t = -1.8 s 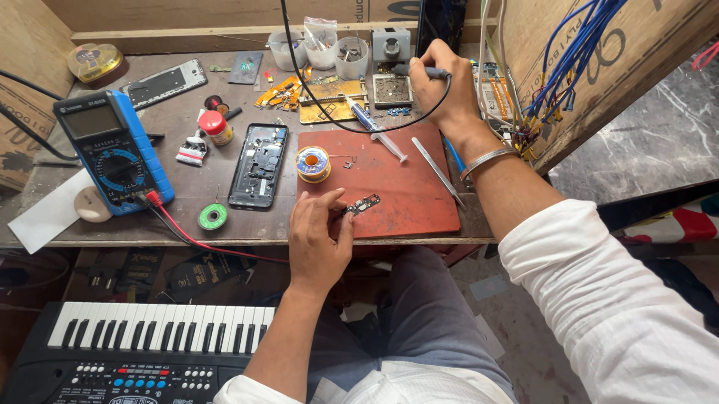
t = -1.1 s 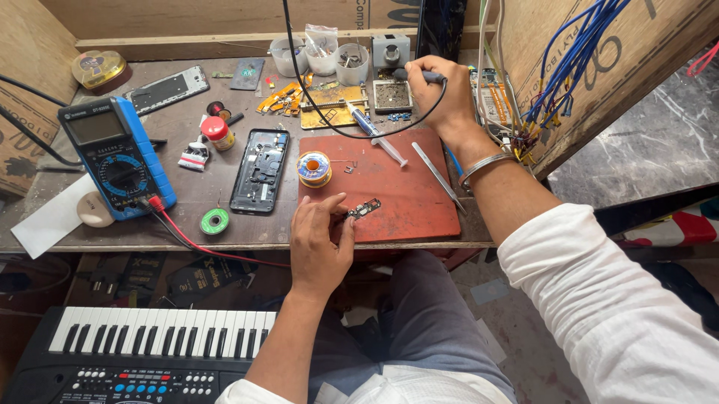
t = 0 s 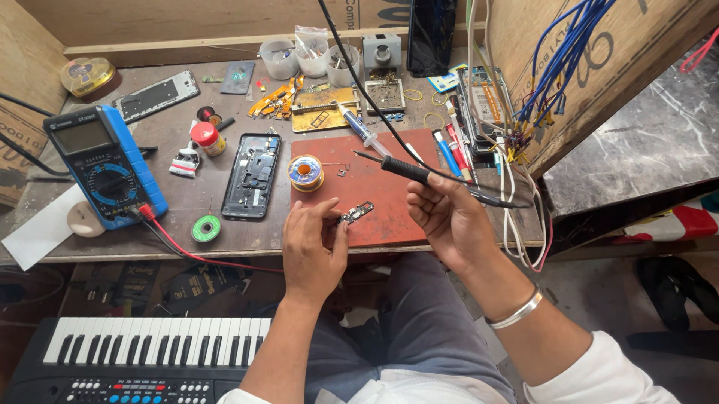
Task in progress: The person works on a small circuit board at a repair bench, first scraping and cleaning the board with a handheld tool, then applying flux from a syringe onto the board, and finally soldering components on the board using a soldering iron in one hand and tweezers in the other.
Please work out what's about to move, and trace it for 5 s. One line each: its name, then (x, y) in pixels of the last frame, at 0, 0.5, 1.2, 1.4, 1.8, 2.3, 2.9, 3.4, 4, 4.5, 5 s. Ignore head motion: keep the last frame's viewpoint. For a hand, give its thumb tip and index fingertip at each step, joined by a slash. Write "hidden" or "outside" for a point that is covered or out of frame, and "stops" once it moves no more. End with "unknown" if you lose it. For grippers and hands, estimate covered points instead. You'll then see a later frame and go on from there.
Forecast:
grey soldering iron: (436, 181) (425, 171) (420, 171) (418, 175) (416, 172) (415, 173) (415, 173) (415, 173) (414, 174) (414, 173) (419, 179)
right hand: (438, 176)/(425, 180) (399, 171)/(396, 155) (391, 169)/(395, 164) (388, 175)/(390, 166) (387, 174)/(388, 165) (384, 173)/(389, 166) (386, 173)/(388, 164) (385, 174)/(387, 165) (385, 174)/(386, 165) (384, 174)/(385, 163) (388, 172)/(397, 160)

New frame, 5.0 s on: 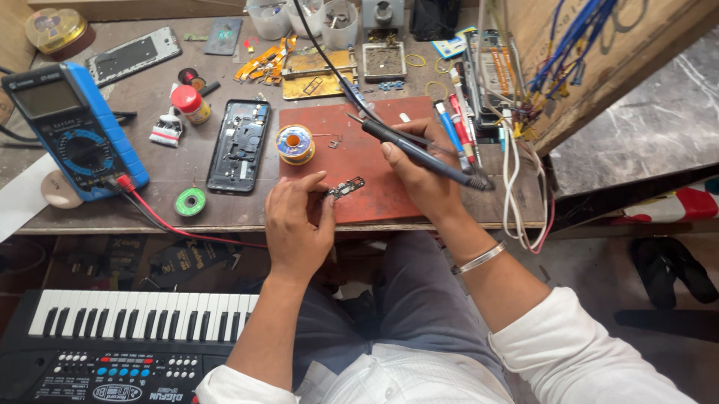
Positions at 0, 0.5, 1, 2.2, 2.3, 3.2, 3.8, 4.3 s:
grey soldering iron: (418, 155) (465, 161) (549, 155) (425, 157) (424, 161) (436, 168) (445, 168) (443, 162)
metal tweezers: (407, 120) (407, 120) (416, 154) (351, 310) (360, 296) (297, 269) (285, 194) (274, 223)
left hand: (328, 198)/(322, 176) (341, 189)/(345, 181) (426, 172)/(431, 167) (339, 304)/(334, 266) (340, 289)/(336, 259) (325, 232)/(328, 211) (323, 188)/(321, 180) (299, 187)/(291, 187)
right hand: (385, 146)/(395, 133) (428, 151)/(434, 129) (494, 144)/(499, 115) (400, 158)/(392, 137) (399, 161)/(391, 138) (404, 168)/(399, 145) (412, 160)/(405, 147) (417, 152)/(406, 138)

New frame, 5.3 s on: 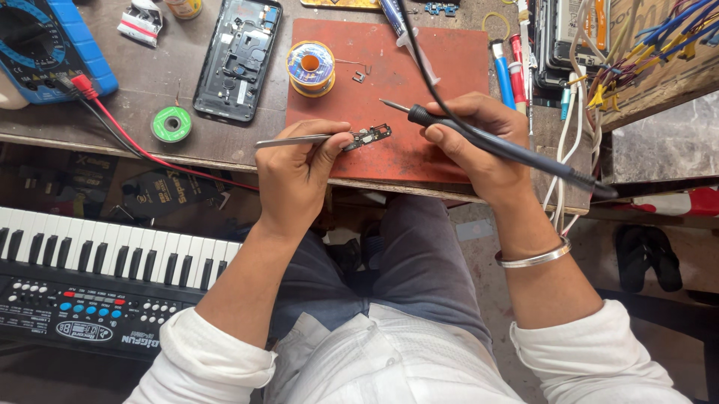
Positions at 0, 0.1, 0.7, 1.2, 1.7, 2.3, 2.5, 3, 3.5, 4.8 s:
grey soldering iron: (489, 141) (485, 140) (484, 141) (499, 127) (476, 145) (472, 150) (470, 153) stops
right hand: (434, 128)/(435, 108) (433, 128)/(435, 108) (432, 131)/(435, 99) (447, 120)/(439, 98) (424, 132)/(425, 117) (415, 152)/(410, 136) stops

